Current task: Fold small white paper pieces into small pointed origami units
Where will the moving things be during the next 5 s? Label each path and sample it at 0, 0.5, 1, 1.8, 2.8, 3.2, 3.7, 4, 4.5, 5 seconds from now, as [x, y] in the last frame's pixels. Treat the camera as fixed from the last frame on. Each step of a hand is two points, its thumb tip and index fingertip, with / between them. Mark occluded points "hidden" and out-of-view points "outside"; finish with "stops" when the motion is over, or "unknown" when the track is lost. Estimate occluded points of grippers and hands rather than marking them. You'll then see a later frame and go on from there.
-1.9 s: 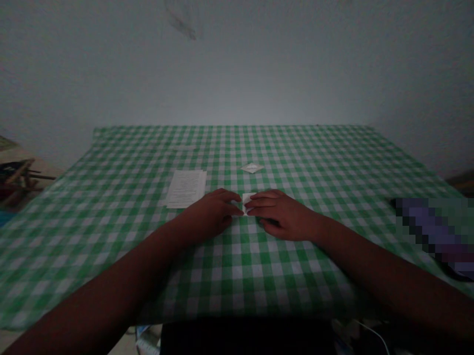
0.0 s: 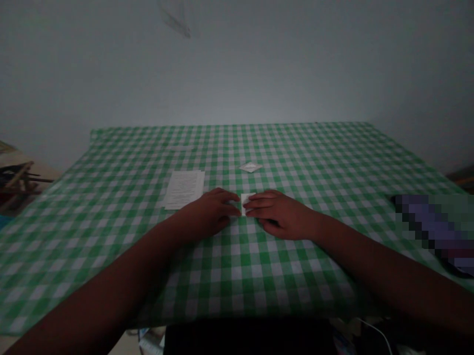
left hand: [227, 219]/[241, 218] [228, 220]/[242, 217] [227, 219]/[245, 217] [230, 220]/[244, 220] [234, 223]/[253, 215] [233, 222]/[253, 215] [234, 221]/[253, 215] [234, 222]/[254, 215] [235, 222]/[252, 216] [250, 217]/[256, 212]
right hand: [261, 223]/[245, 219] [261, 221]/[246, 219] [261, 221]/[245, 220] [275, 216]/[262, 214] [264, 206]/[254, 203] [259, 199]/[253, 196] [258, 210]/[254, 197] [257, 210]/[254, 197] [257, 194]/[257, 195] [255, 210]/[258, 208]

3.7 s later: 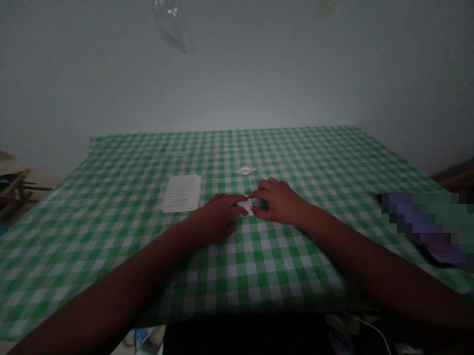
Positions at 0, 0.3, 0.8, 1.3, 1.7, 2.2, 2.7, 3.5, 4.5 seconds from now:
left hand: [230, 222]/[249, 216] [230, 223]/[249, 216] [232, 224]/[247, 218] [246, 218]/[251, 213] [246, 219]/[249, 213] [244, 220]/[251, 214] [244, 220]/[249, 215] [238, 217]/[250, 217] [236, 217]/[249, 215]
right hand: [254, 211]/[249, 199] [252, 211]/[249, 199] [252, 196]/[253, 197] [251, 212]/[254, 209] [256, 197]/[259, 199] [252, 215]/[256, 216] [254, 205]/[259, 207] [253, 209]/[258, 213] [252, 210]/[257, 214]

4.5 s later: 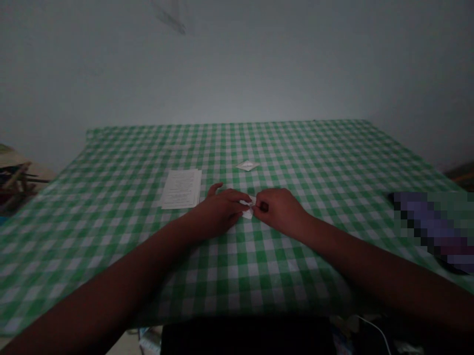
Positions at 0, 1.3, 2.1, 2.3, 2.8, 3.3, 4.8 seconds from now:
right hand: [254, 207]/[259, 212] [253, 217]/[257, 220] [257, 202]/[262, 206] [259, 199]/[264, 202] [256, 203]/[262, 207] [255, 206]/[260, 210] [255, 210]/[259, 214]

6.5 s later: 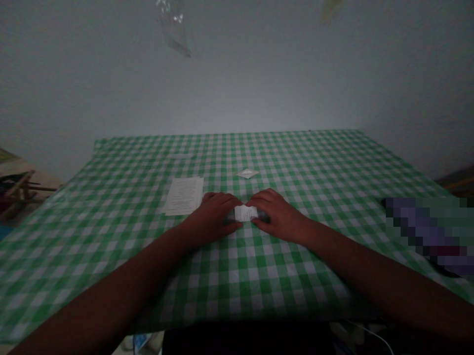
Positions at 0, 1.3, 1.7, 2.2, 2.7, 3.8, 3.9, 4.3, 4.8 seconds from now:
left hand: [239, 225]/[244, 208] [239, 230]/[248, 224] [236, 227]/[245, 223] [238, 234]/[246, 228] [238, 238]/[246, 232] [234, 228]/[243, 219] stops
right hand: [254, 219]/[245, 210] [260, 221]/[256, 220] [259, 228]/[256, 230] [260, 219]/[257, 221] [255, 214]/[251, 215] [252, 227]/[246, 208] stops

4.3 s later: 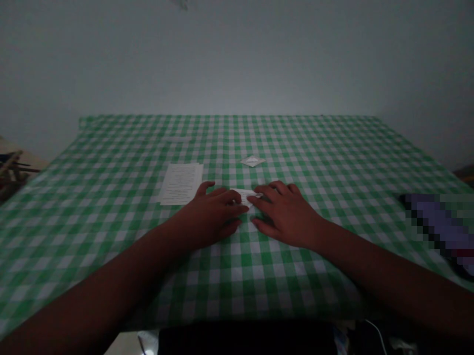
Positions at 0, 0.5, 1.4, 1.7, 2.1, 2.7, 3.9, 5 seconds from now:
left hand: [237, 223]/[248, 213] [237, 223]/[248, 212] [234, 223]/[248, 213] [234, 222]/[247, 214] [232, 222]/[247, 213] [227, 219]/[243, 215] [227, 223]/[247, 217] [225, 223]/[246, 216]
right hand: [254, 221]/[249, 200] [253, 221]/[249, 199] [254, 221]/[247, 198] [254, 222]/[245, 198] [255, 221]/[247, 199] [255, 221]/[248, 199] [256, 220]/[247, 197] [258, 223]/[246, 211]

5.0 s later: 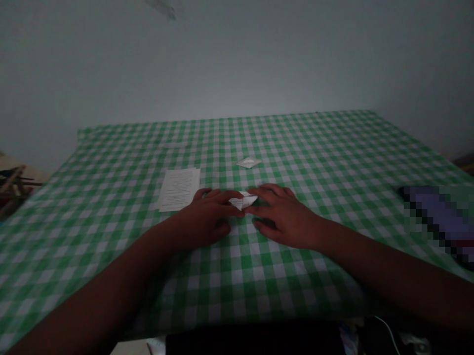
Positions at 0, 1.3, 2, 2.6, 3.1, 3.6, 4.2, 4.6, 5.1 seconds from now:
left hand: [224, 225]/[245, 218] [225, 228]/[246, 217] [226, 227]/[247, 218] [226, 227]/[247, 218] [226, 228]/[248, 217] [226, 228]/[247, 218] [235, 237]/[260, 217] stops
right hand: [258, 224]/[245, 213] [255, 223]/[247, 204] [256, 222]/[246, 204] [258, 216]/[251, 208] [259, 219]/[247, 211] [268, 205]/[263, 200] [256, 208]/[258, 202] [264, 189]/[270, 190] [261, 196]/[270, 194]

